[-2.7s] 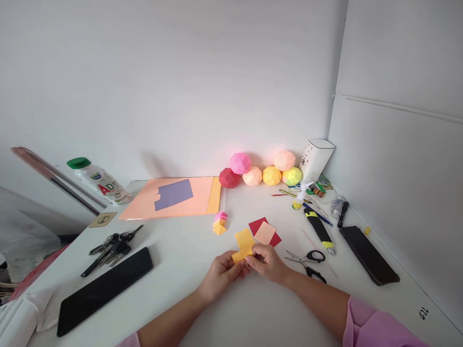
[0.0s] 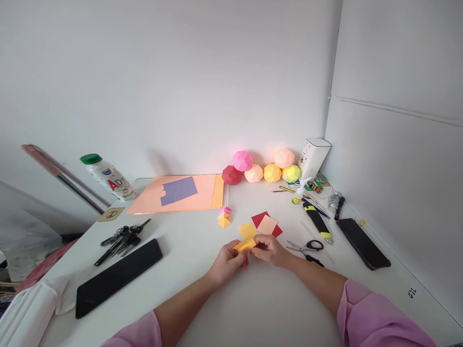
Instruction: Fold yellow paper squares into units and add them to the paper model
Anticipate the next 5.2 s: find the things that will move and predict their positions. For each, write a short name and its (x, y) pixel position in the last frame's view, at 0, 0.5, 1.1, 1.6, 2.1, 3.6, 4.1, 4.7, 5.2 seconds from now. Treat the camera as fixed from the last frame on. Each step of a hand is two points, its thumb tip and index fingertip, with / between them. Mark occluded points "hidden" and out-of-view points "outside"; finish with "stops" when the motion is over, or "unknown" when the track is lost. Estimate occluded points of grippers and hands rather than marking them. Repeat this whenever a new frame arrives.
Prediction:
left hand: (250, 249)/(246, 255) (251, 251)/(247, 255) (244, 242)/(242, 249) (246, 243)/(244, 250) (250, 246)/(246, 251) (245, 245)/(246, 238) (246, 241)/(250, 245) (242, 236)/(246, 242) (247, 243)/(251, 244)
right hand: (251, 251)/(256, 254) (254, 248)/(257, 252) (253, 246)/(258, 253) (251, 252)/(252, 257) (253, 245)/(260, 249) (255, 245)/(248, 236) (255, 241)/(254, 244) (252, 253)/(251, 250) (252, 246)/(251, 247)

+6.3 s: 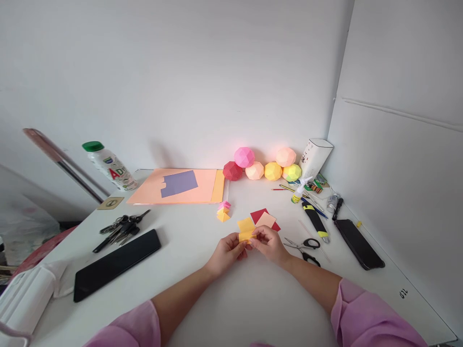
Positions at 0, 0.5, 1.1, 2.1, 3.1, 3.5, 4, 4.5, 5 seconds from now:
left hand: (247, 241)/(248, 244) (247, 239)/(248, 240) (247, 241)/(248, 246) (248, 246)/(245, 250) (244, 241)/(241, 246) (244, 234)/(234, 238) (244, 235)/(248, 236) (247, 239)/(240, 240) (247, 246)/(252, 233)
right hand: (251, 239)/(254, 236) (250, 239)/(249, 242) (251, 239)/(250, 243) (253, 248)/(255, 247) (253, 240)/(252, 242) (252, 240)/(254, 243) (252, 239)/(251, 236) (250, 241)/(256, 245) (250, 243)/(251, 246)

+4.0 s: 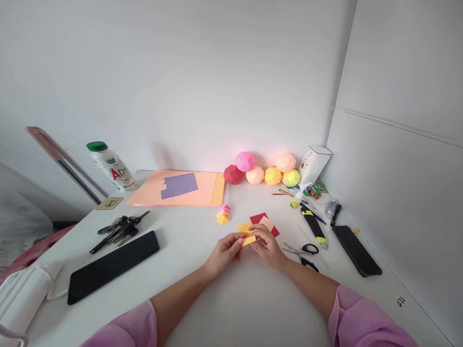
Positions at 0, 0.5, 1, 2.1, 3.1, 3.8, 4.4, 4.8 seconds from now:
left hand: (243, 239)/(247, 240) (246, 243)/(239, 244) (246, 250)/(252, 237) (245, 248)/(248, 241) (246, 248)/(248, 253) (245, 246)/(244, 255) (245, 244)/(244, 242) (244, 243)/(242, 244)
right hand: (252, 244)/(250, 241) (249, 246)/(255, 249) (249, 247)/(250, 250) (249, 245)/(250, 247) (250, 243)/(250, 244) (252, 241)/(249, 241) (249, 244)/(245, 242) (249, 244)/(245, 245)

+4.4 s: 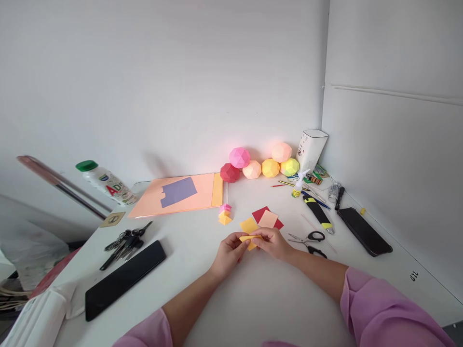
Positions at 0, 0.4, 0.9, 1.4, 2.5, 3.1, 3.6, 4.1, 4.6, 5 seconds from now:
left hand: (249, 240)/(248, 238) (248, 239)/(247, 240) (247, 238)/(246, 243) (248, 239)/(246, 243) (250, 243)/(246, 249) (239, 232)/(239, 241) (244, 236)/(240, 231) (243, 239)/(239, 237) (247, 242)/(248, 228) (248, 242)/(249, 232)
right hand: (253, 240)/(249, 238) (254, 240)/(250, 241) (253, 240)/(251, 241) (253, 241)/(251, 243) (256, 244)/(257, 246) (255, 236)/(258, 240) (256, 233)/(254, 236) (254, 241)/(251, 231) (253, 241)/(252, 236) (254, 238)/(257, 240)

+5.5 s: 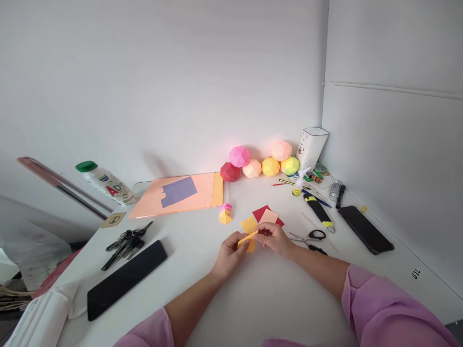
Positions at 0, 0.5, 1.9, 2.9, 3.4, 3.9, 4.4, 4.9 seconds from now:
yellow origami paper square: (248, 240) (248, 241) (249, 246) (250, 246) (253, 249) (249, 247) (250, 244) (251, 241)
left hand: (249, 240)/(252, 240) (249, 241)/(252, 243) (249, 240)/(251, 242) (246, 240)/(243, 245) (250, 243)/(249, 247) (246, 240)/(245, 245) (243, 235)/(243, 241) (245, 236)/(244, 238)
right hand: (255, 237)/(255, 234) (255, 237)/(256, 237) (254, 239)/(253, 241) (253, 241)/(252, 244) (253, 243)/(254, 246) (255, 239)/(257, 240) (255, 235)/(258, 237) (255, 235)/(252, 230)

